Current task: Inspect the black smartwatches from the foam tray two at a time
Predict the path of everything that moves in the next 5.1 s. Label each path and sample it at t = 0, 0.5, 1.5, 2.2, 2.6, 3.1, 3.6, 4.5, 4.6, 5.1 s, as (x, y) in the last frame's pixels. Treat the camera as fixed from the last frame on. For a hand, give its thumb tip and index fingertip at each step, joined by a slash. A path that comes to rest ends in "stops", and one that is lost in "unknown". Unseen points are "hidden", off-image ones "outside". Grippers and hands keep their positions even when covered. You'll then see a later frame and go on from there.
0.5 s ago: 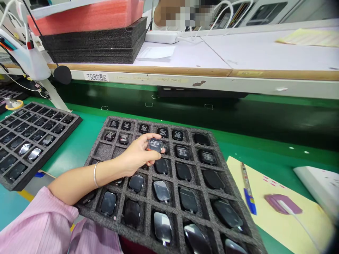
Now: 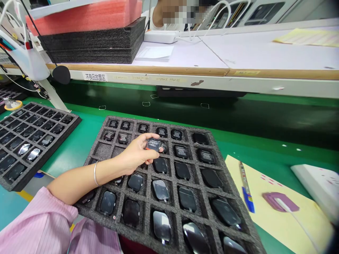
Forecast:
black square smartwatch: (154, 145) (152, 142) (153, 141) (155, 142) (156, 142) (158, 144) (158, 144) (155, 138) stops
left hand: (158, 157)/(159, 139) (161, 155)/(158, 134) (160, 152)/(155, 131) (163, 154)/(158, 132) (158, 153)/(156, 129) (161, 149)/(157, 135) (156, 151)/(158, 134) (158, 150)/(156, 124) stops

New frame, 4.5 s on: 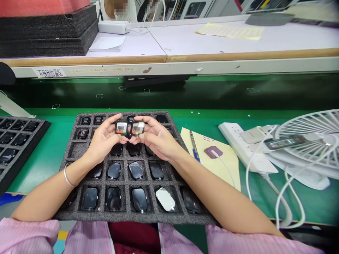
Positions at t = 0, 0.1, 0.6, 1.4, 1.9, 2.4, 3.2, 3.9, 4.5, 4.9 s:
left hand: (124, 138)/(121, 115) (124, 137)/(121, 115) (126, 136)/(121, 116) (124, 138)/(122, 114) (126, 137)/(122, 115) (126, 134)/(122, 110) (130, 134)/(123, 112) (131, 136)/(123, 118) stops

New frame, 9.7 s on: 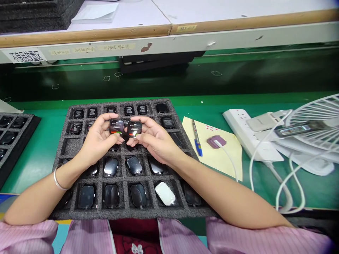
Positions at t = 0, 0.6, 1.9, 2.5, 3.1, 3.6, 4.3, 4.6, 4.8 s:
black square smartwatch: (117, 126) (117, 128) (120, 129) (120, 134) (92, 131) (73, 147) stops
black square smartwatch: (135, 128) (134, 129) (137, 130) (138, 134) (121, 134) (92, 145) (89, 145) stops
black square smartwatch: (114, 147) (114, 147) (114, 147) (114, 147) (114, 147) (115, 146) (117, 144) (118, 143) (114, 137)
left hand: (122, 137)/(116, 118) (122, 139)/(116, 120) (119, 135)/(120, 119) (123, 130)/(120, 125) (96, 145)/(95, 124) (73, 152)/(75, 136) (120, 148)/(109, 141) (121, 148)/(118, 141) (131, 143)/(122, 141)
right hand: (134, 139)/(132, 120) (132, 140)/(131, 120) (134, 135)/(132, 121) (132, 131)/(132, 125) (119, 148)/(117, 124) (91, 151)/(90, 136) (130, 143)/(139, 142) (128, 145)/(133, 144) unknown

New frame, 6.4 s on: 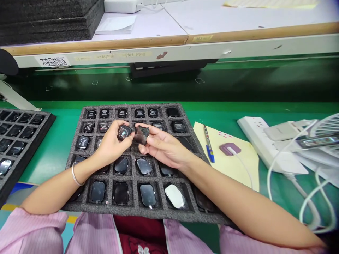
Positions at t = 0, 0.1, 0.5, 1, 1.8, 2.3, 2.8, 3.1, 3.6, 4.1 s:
left hand: (132, 135)/(128, 126) (131, 136)/(128, 126) (129, 137)/(126, 126) (130, 138)/(127, 126) (131, 139)/(129, 126) (132, 140)/(129, 128) (132, 139)/(129, 128) (132, 140)/(130, 127) (132, 139)/(129, 128) (135, 128)/(130, 121)
right hand: (144, 139)/(135, 126) (144, 139)/(135, 126) (145, 140)/(136, 126) (147, 141)/(138, 127) (148, 143)/(138, 128) (148, 144)/(139, 128) (148, 144)/(139, 128) (147, 143)/(139, 128) (147, 143)/(138, 127) (148, 130)/(143, 125)

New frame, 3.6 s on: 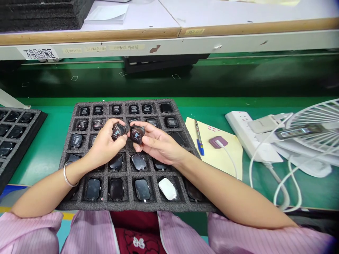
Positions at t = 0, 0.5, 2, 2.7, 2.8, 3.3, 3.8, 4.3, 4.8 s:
black square smartwatch: (119, 131) (123, 129) (124, 132) (126, 133) (124, 132) (68, 120) (66, 128) (130, 131) (130, 134)
black square smartwatch: (137, 134) (140, 129) (141, 133) (141, 133) (142, 132) (140, 134) (140, 135) (145, 131) (145, 132)
left hand: (126, 136)/(123, 125) (129, 125)/(124, 118) (131, 136)/(125, 126) (126, 129)/(127, 125) (124, 127)/(124, 122) (63, 109)/(68, 113) (55, 115)/(65, 120) (131, 135)/(131, 123) (132, 138)/(130, 127)
right hand: (140, 140)/(132, 124) (142, 127)/(137, 121) (139, 139)/(136, 125) (138, 131)/(136, 126) (138, 131)/(137, 126) (136, 131)/(136, 127) (136, 131)/(135, 128) (142, 134)/(140, 122) (139, 134)/(139, 125)

